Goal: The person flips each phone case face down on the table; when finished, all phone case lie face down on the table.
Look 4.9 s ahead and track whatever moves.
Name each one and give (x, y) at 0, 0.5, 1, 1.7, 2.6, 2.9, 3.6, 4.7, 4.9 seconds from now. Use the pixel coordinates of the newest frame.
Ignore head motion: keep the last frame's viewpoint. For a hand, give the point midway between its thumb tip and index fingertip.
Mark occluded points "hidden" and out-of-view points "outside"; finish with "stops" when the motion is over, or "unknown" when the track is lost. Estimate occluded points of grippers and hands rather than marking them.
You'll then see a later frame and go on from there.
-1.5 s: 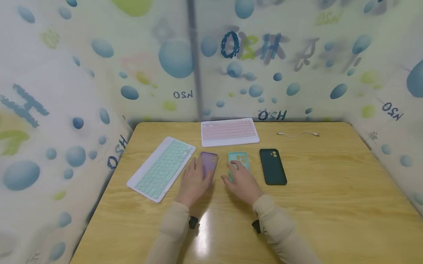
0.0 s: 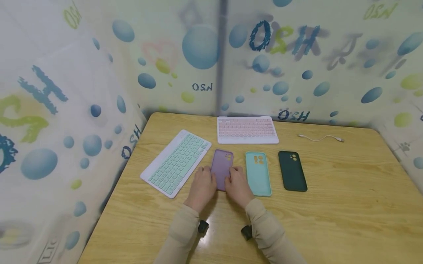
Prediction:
left hand: (208, 172) (211, 168) (216, 167) (222, 168) (219, 171) (218, 169) (218, 175) stops
right hand: (224, 173) (223, 168) (220, 167) (223, 164) (229, 166) (230, 168) (224, 176) stops

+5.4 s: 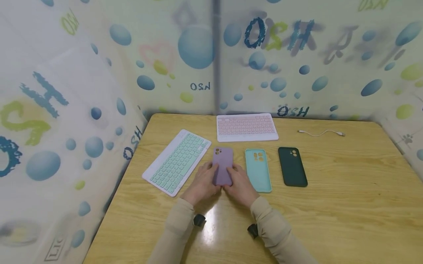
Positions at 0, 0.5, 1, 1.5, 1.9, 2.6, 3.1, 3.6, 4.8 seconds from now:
left hand: (215, 174) (215, 175) (217, 170) (247, 175) (253, 183) (251, 181) (247, 173) (247, 174) (256, 176)
right hand: (222, 177) (222, 178) (229, 170) (262, 167) (262, 176) (259, 180) (257, 175) (256, 171) (252, 170)

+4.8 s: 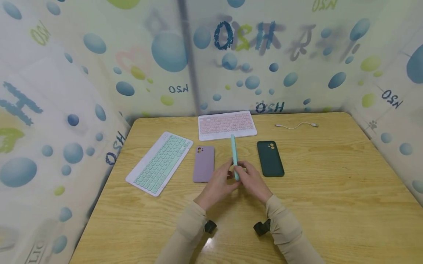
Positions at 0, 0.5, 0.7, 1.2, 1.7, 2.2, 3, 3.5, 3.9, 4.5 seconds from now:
left hand: (235, 170) (234, 171) (232, 171) (231, 172) (231, 173) (231, 173) (232, 173) (231, 174) (235, 170) (264, 171)
right hand: (231, 164) (237, 162) (237, 161) (242, 160) (241, 166) (237, 171) (237, 172) (236, 174) (249, 164) (280, 164)

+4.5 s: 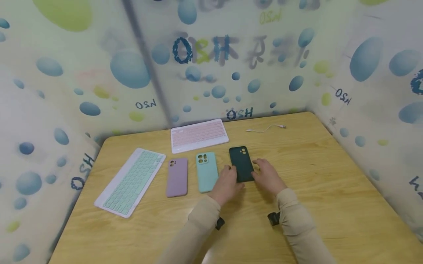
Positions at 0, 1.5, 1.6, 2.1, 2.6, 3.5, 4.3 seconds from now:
left hand: (236, 176) (234, 170) (234, 170) (234, 167) (238, 168) (237, 170) (234, 175)
right hand: (249, 167) (247, 168) (245, 167) (237, 163) (234, 163) (240, 161) (243, 163)

